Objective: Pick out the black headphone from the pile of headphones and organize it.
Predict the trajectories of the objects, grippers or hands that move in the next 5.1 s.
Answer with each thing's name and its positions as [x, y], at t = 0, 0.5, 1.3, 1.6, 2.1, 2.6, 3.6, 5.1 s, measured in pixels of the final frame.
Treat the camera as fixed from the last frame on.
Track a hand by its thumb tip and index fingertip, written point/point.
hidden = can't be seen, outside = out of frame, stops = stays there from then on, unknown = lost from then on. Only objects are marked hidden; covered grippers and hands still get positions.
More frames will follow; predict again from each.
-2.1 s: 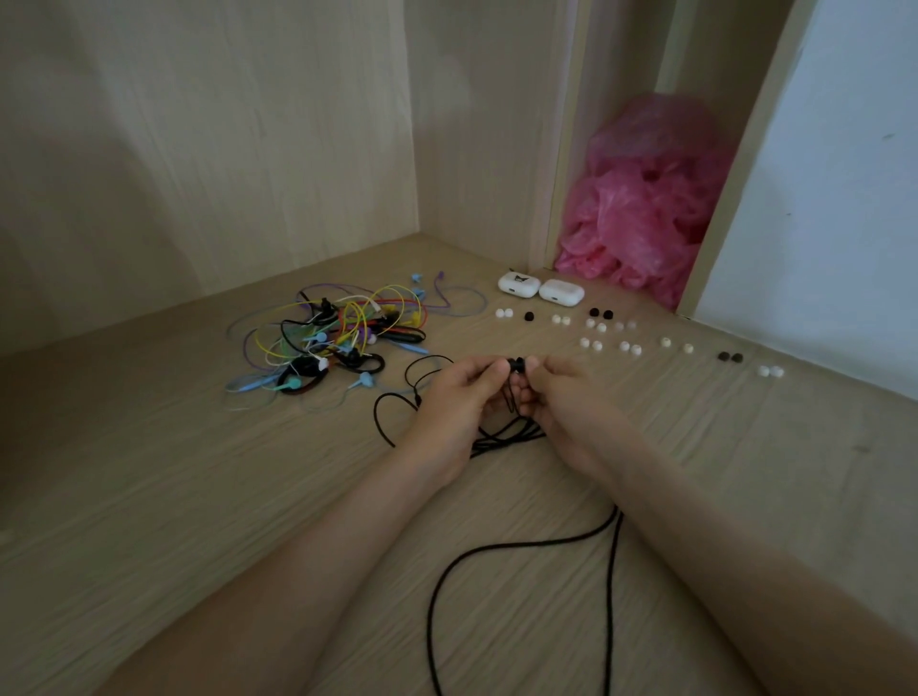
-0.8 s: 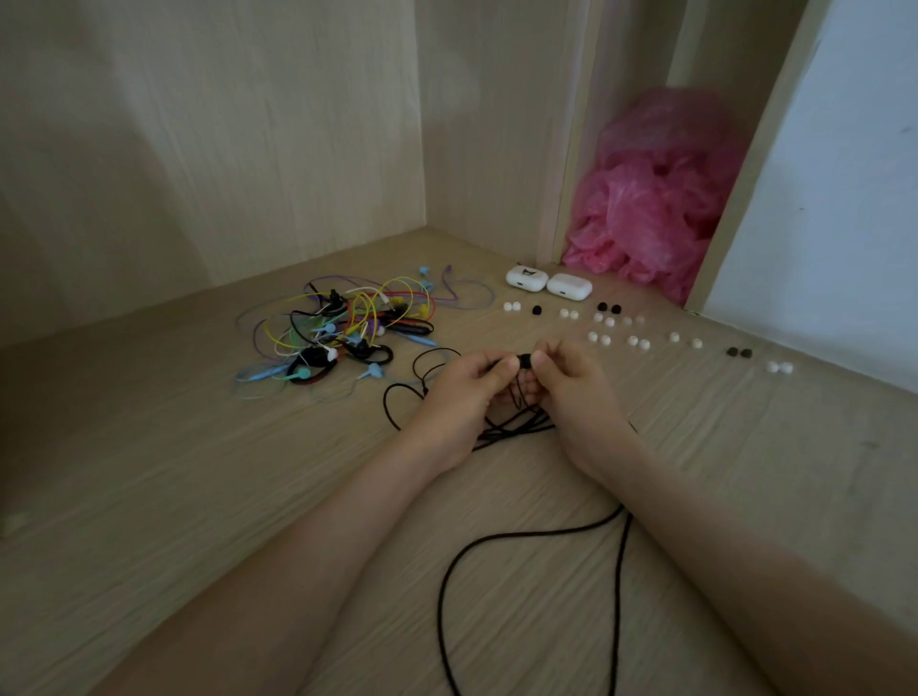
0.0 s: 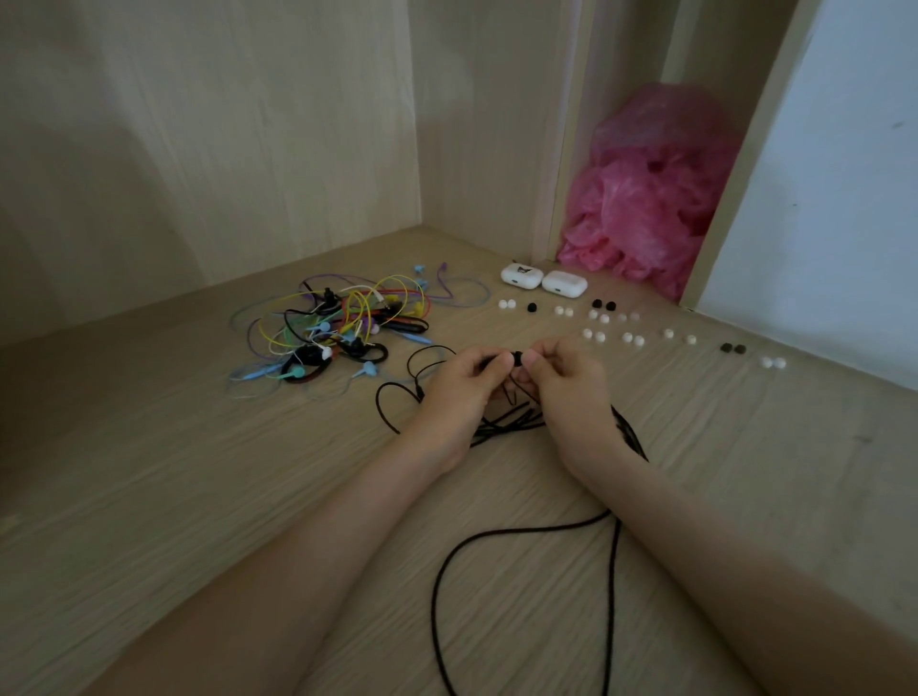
black silicone ear tip: [518, 359] [510, 356] [500, 301] [490, 314] hidden hidden hidden hidden
black silicone ear tip: [532, 307] [532, 307] [528, 304] [533, 283] [525, 312] [514, 352] [512, 358] [505, 374]
left hand: [509, 356]/[522, 358] [502, 361]/[509, 349] [494, 296]/[485, 295] [479, 313]/[479, 302] [491, 371]/[488, 340] [477, 349]/[484, 357] [498, 363]/[513, 355] [493, 373]/[503, 376]
right hand: [526, 354]/[518, 359] [516, 354]/[506, 344] [533, 303]/[532, 296] [527, 281]/[521, 284] [499, 341]/[488, 343] [519, 345]/[513, 346] [514, 354]/[495, 355] [517, 366]/[512, 371]

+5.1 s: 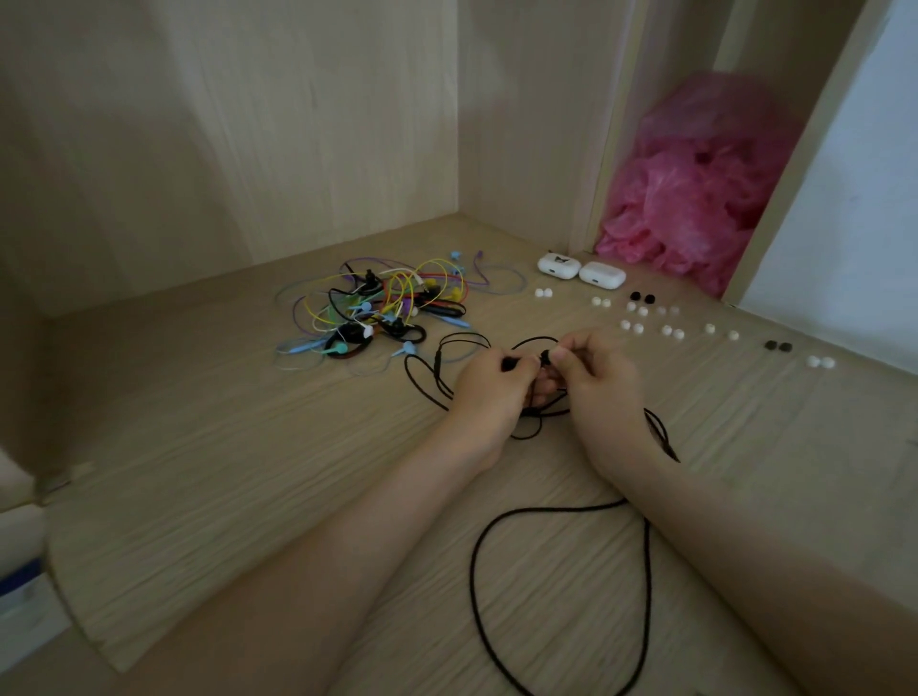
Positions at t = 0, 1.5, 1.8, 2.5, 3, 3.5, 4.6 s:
black wired earphones: [542, 412] [551, 417] [596, 410] [638, 452] [618, 451] [582, 458] [153, 370]
left hand: [533, 357]/[542, 360] [431, 252]/[439, 263] [387, 286]/[386, 305] [504, 429]/[525, 423] [512, 395]/[533, 376] [556, 443]/[533, 397] [98, 279]/[100, 317]
right hand: [558, 351]/[554, 355] [543, 364]/[551, 368] [626, 310]/[626, 324] [633, 379]/[628, 373] [636, 464]/[639, 445] [516, 421]/[513, 407] [215, 370]/[186, 374]

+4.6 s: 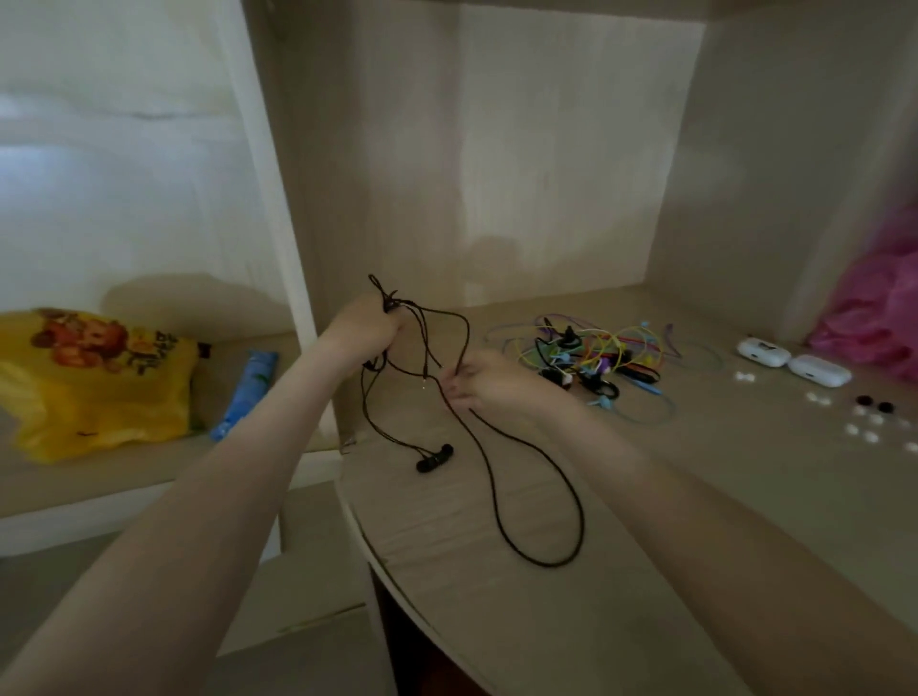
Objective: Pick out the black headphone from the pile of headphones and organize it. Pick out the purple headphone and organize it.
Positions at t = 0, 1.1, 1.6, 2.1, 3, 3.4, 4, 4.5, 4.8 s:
black wired earphones: [426, 376] [466, 391] stops
light blue wired earphones: [521, 384] [521, 384] [514, 383] [527, 352] [600, 267] [593, 260] [551, 236] [567, 277] [553, 327]
tangled pile of colorful earphones: [591, 359] [591, 359] [591, 359] [591, 359] [591, 359] [591, 359] [599, 372] [609, 366] [610, 371]
left hand: [408, 307]/[403, 333] [501, 391]/[513, 378] [442, 384]/[442, 396] [517, 362]/[503, 343] [577, 274]/[581, 280] [630, 303]/[629, 316] [565, 220]/[584, 257] [547, 287]/[557, 299] [541, 341]/[553, 334]
right hand: [455, 385]/[439, 383] [575, 347]/[568, 352] [508, 388]/[500, 366] [546, 339]/[548, 341] [617, 268]/[601, 262] [594, 235]/[591, 246] [569, 326]/[568, 319] [647, 288]/[640, 293] [659, 303]/[644, 310]

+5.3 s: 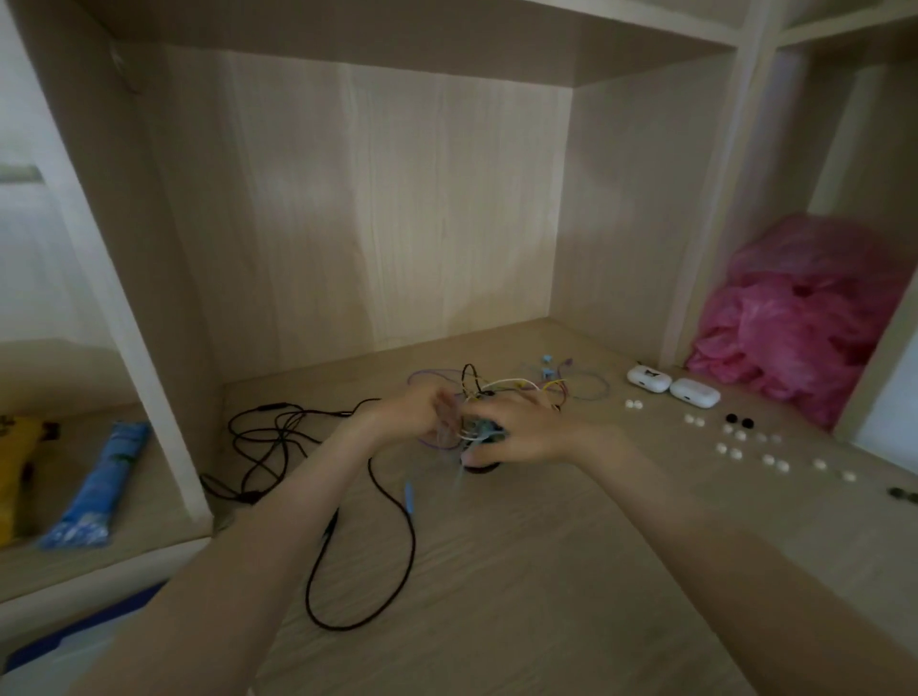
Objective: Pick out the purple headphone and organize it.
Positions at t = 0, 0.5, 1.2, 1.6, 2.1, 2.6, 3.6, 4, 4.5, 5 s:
purple wired earphones: [438, 409] [437, 403] [447, 343] [397, 319] [409, 260] [426, 327] [562, 354] [697, 556] [790, 664] [761, 641]
tangled pile of colorful earphones: [502, 423] [519, 418] [515, 427] [519, 423] [534, 423] stops
left hand: [439, 425]/[460, 418] [436, 420]/[424, 432] [434, 275]/[433, 280] [391, 238]/[364, 257] [344, 262]/[397, 273] [394, 295]/[419, 303] [540, 350]/[527, 367] [654, 495]/[645, 510] [766, 508]/[740, 478] [737, 492]/[727, 498]
right hand: [458, 458]/[452, 418] [546, 442]/[513, 413] [419, 381]/[425, 351] [481, 348]/[477, 368] [485, 326]/[499, 338] [517, 333]/[513, 352] [589, 339]/[591, 354] [722, 486]/[704, 476] [772, 502]/[777, 501] [742, 497]/[732, 479]

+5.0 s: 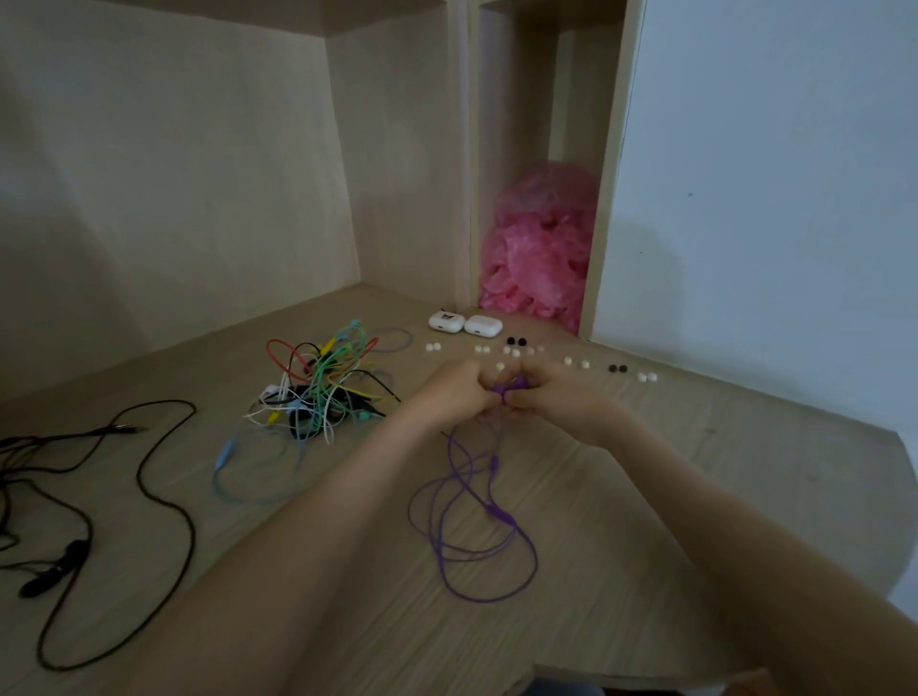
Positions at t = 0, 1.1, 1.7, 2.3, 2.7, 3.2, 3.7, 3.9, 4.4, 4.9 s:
dark gray silicone ear tip: [612, 367] [612, 367] [613, 367] [614, 368] [590, 335] [461, 392] [443, 410] [442, 409] hidden hidden
left hand: [500, 397]/[496, 404] [472, 372]/[481, 374] [493, 376]/[496, 370] [513, 366]/[526, 358] [538, 367]/[544, 359] [451, 399]/[456, 388] [436, 412]/[449, 408] [438, 412]/[448, 410] [515, 361]/[524, 361] [513, 347]/[519, 346]
right hand: [504, 400]/[497, 387] [510, 357]/[502, 359] [574, 354]/[563, 339] [628, 369]/[618, 357] [595, 334]/[591, 338] [466, 396]/[460, 387] [449, 408]/[443, 402] [448, 408]/[439, 403] [627, 373]/[618, 372] [567, 337]/[557, 334]

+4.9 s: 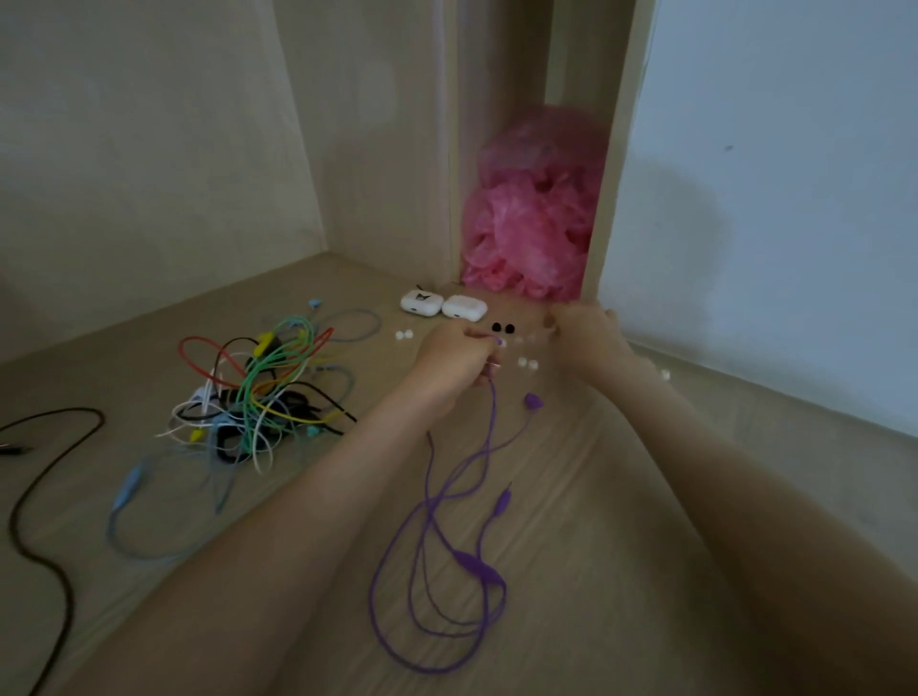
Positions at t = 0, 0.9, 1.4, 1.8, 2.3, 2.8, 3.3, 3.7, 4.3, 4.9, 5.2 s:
purple wired earphones: [452, 538] [446, 536] [436, 549] [434, 551] [434, 553] [435, 550] [433, 551] [428, 553] [432, 550] [447, 522] [442, 527]
translucent pale purple ear tip: [521, 340] [462, 366] [396, 426] [404, 416] [404, 422] [398, 436] [394, 433] [393, 427] [416, 402] hidden hidden
left hand: [496, 342]/[503, 342] [445, 378]/[464, 383] [373, 440]/[395, 444] [373, 428]/[390, 432] [385, 440]/[398, 442] [383, 443]/[399, 450] [384, 442]/[402, 444] [379, 436]/[394, 432] [408, 400]/[415, 418] [450, 357]/[461, 379] [451, 362]/[458, 383]
right hand: [562, 325]/[550, 321] [451, 373]/[441, 369] [387, 424]/[382, 434] [403, 414]/[395, 432] [400, 422]/[394, 442] [393, 432]/[384, 454] [394, 433]/[390, 434] [398, 427]/[388, 427] [410, 407]/[397, 391] [544, 340]/[523, 320] [527, 333]/[517, 330]

